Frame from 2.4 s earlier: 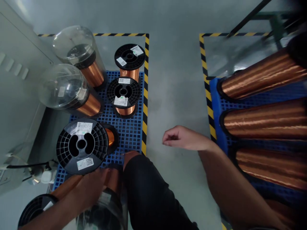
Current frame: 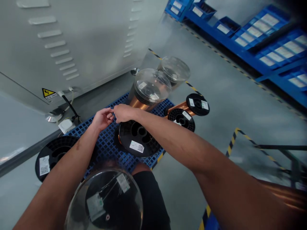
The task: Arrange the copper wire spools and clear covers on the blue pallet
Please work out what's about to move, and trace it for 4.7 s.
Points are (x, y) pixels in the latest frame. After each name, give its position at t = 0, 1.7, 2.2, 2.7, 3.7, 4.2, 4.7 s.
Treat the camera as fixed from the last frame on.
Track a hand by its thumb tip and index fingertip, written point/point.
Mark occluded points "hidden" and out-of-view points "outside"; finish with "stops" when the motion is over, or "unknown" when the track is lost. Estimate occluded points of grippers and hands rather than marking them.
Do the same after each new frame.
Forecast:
large copper wire spool with black flanges: (139, 136) (139, 136) (139, 136) (139, 136) (135, 131) (115, 133) (115, 138)
left hand: (111, 109)/(111, 111) (118, 144)/(115, 143) (111, 143)/(107, 145) (119, 179)/(119, 185) (164, 131)/(155, 119) (143, 141)/(142, 128) (129, 145)/(128, 125)
right hand: (118, 121)/(115, 117) (106, 133)/(104, 133) (101, 132)/(100, 126) (121, 171)/(115, 170) (163, 130)/(162, 129) (139, 137)/(139, 138) (144, 188)/(141, 173)

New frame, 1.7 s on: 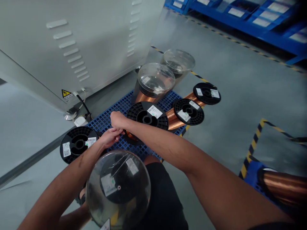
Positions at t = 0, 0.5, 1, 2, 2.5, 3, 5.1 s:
large copper wire spool with black flanges: (146, 119) (146, 119) (146, 119) (141, 123) (123, 124) stops
left hand: (125, 131)/(123, 132) (119, 133)/(117, 135) (126, 154)/(127, 159) (170, 120)/(160, 109) (149, 129)/(147, 118) (135, 130)/(134, 113) unknown
right hand: (115, 124)/(113, 124) (110, 120)/(110, 116) (129, 153)/(124, 153) (169, 120)/(168, 120) (146, 128)/(146, 129) (152, 170)/(149, 159) (215, 142)/(218, 131)

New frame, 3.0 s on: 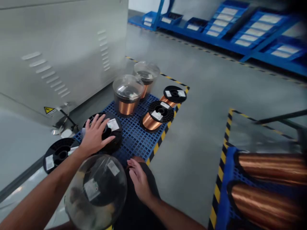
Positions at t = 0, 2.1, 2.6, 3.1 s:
right hand: (130, 170)/(129, 160) (175, 136)/(177, 126) (166, 104)/(164, 108) (166, 106)/(163, 109)

